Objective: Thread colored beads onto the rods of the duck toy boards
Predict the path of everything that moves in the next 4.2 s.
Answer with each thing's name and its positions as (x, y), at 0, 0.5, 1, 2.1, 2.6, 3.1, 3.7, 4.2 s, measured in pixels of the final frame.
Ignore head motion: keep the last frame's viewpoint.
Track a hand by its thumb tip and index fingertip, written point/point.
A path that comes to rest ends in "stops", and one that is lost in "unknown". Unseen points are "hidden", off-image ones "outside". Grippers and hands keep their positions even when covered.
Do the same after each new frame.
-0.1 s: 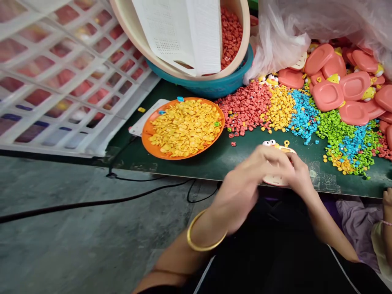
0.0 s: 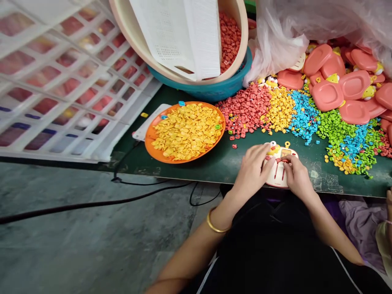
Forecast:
left hand: (276, 164)/(278, 154) (273, 171)/(277, 160) (278, 171)/(276, 159) (268, 161)/(267, 164) (271, 166)/(273, 160) (271, 165)/(275, 163) (276, 166)/(276, 161) (276, 165)/(282, 160)
right hand: (285, 164)/(281, 160) (284, 165)/(280, 160) (288, 150)/(283, 147) (284, 162)/(279, 164) (274, 132)/(274, 136) (290, 153)/(284, 153) (280, 137)/(276, 137) (292, 149)/(288, 150)

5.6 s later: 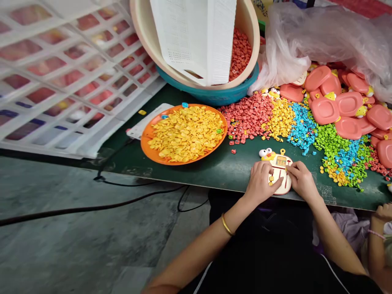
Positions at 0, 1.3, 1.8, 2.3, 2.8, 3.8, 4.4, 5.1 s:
left hand: (280, 177)/(272, 175) (280, 174)/(277, 166) (281, 175)/(278, 168) (280, 175)/(278, 168) (281, 175)/(278, 168) (280, 172)/(275, 167) (281, 174)/(284, 163) (287, 177)/(287, 167)
right hand: (287, 169)/(281, 168) (291, 158)/(288, 156) (296, 152)/(294, 150) (291, 158)/(286, 159) (289, 163)/(286, 161) (281, 163)/(276, 164) (308, 152)/(305, 150) (289, 164)/(284, 163)

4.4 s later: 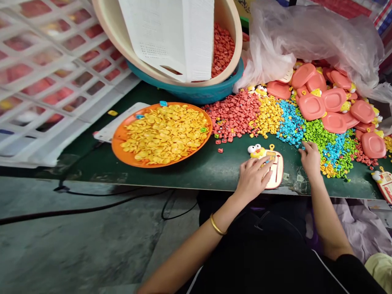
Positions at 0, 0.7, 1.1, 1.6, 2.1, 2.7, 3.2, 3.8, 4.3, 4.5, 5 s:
left hand: (271, 171)/(273, 161) (277, 175)/(277, 165) (277, 172)/(272, 167) (277, 172)/(277, 164) (276, 173)/(271, 170) (276, 173)/(270, 171) (276, 173)/(279, 166) (276, 174)/(274, 168) (277, 173)/(274, 161) (278, 173)/(283, 162) (276, 173)/(276, 163)
right hand: (298, 148)/(294, 147) (279, 162)/(273, 160) (280, 163)/(271, 162) (294, 146)/(292, 146) (288, 159)/(284, 155) (277, 165)/(270, 163) (296, 145)/(292, 146) (279, 154)/(276, 153) (277, 160)/(271, 161) (304, 144)/(300, 142) (279, 156)/(274, 157)

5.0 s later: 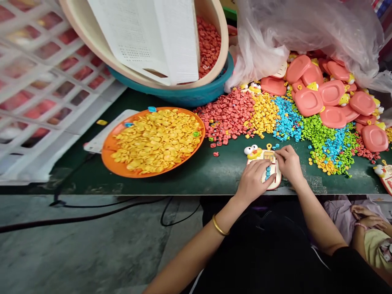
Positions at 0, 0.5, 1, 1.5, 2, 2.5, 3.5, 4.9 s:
left hand: (275, 173)/(275, 163) (277, 174)/(275, 160) (280, 177)/(277, 158) (284, 179)/(279, 161) (283, 178)/(278, 153) (283, 179)/(278, 153) (285, 177)/(284, 160) (254, 162)/(251, 150)
right hand: (278, 156)/(273, 157) (304, 140)/(301, 141) (279, 158)/(271, 157) (302, 141)/(298, 141) (280, 156)/(274, 157) (284, 147)/(279, 147) (308, 157)/(305, 159) (277, 156)/(271, 153)

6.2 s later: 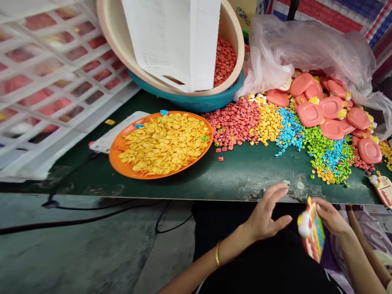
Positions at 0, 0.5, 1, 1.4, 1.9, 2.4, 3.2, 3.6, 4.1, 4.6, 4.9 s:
cream and pink duck toy board: (330, 107) (330, 107) (353, 123) (262, 181) (264, 180) (266, 180) (265, 178) (265, 176) stops
left hand: (287, 211)/(285, 188) (264, 175)/(266, 170) (259, 172)/(259, 166) (257, 183)/(259, 171) (259, 186)/(262, 170) (260, 184)/(261, 164) (260, 182)/(261, 171) (260, 179)/(258, 177) (260, 182)/(260, 168) (259, 181)/(259, 173) (259, 181)/(263, 174)

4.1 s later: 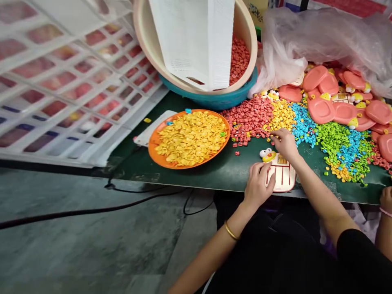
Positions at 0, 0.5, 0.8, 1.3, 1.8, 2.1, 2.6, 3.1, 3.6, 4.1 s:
left hand: (273, 174)/(273, 161) (272, 173)/(272, 167) (272, 173)/(275, 167) (278, 175)/(273, 180) (279, 174)/(273, 179) (278, 174)/(279, 167) (278, 174)/(281, 164) (277, 174)/(276, 162) (275, 171)/(271, 171) (277, 172)/(277, 163)
right hand: (273, 136)/(269, 135) (266, 135)/(263, 136) (290, 155)/(286, 157) (291, 158)/(283, 158) (290, 168)/(282, 168) (281, 142)/(279, 141) (283, 138)/(279, 138) (285, 142)/(283, 142) (285, 164)/(277, 163) (289, 147)/(286, 148)

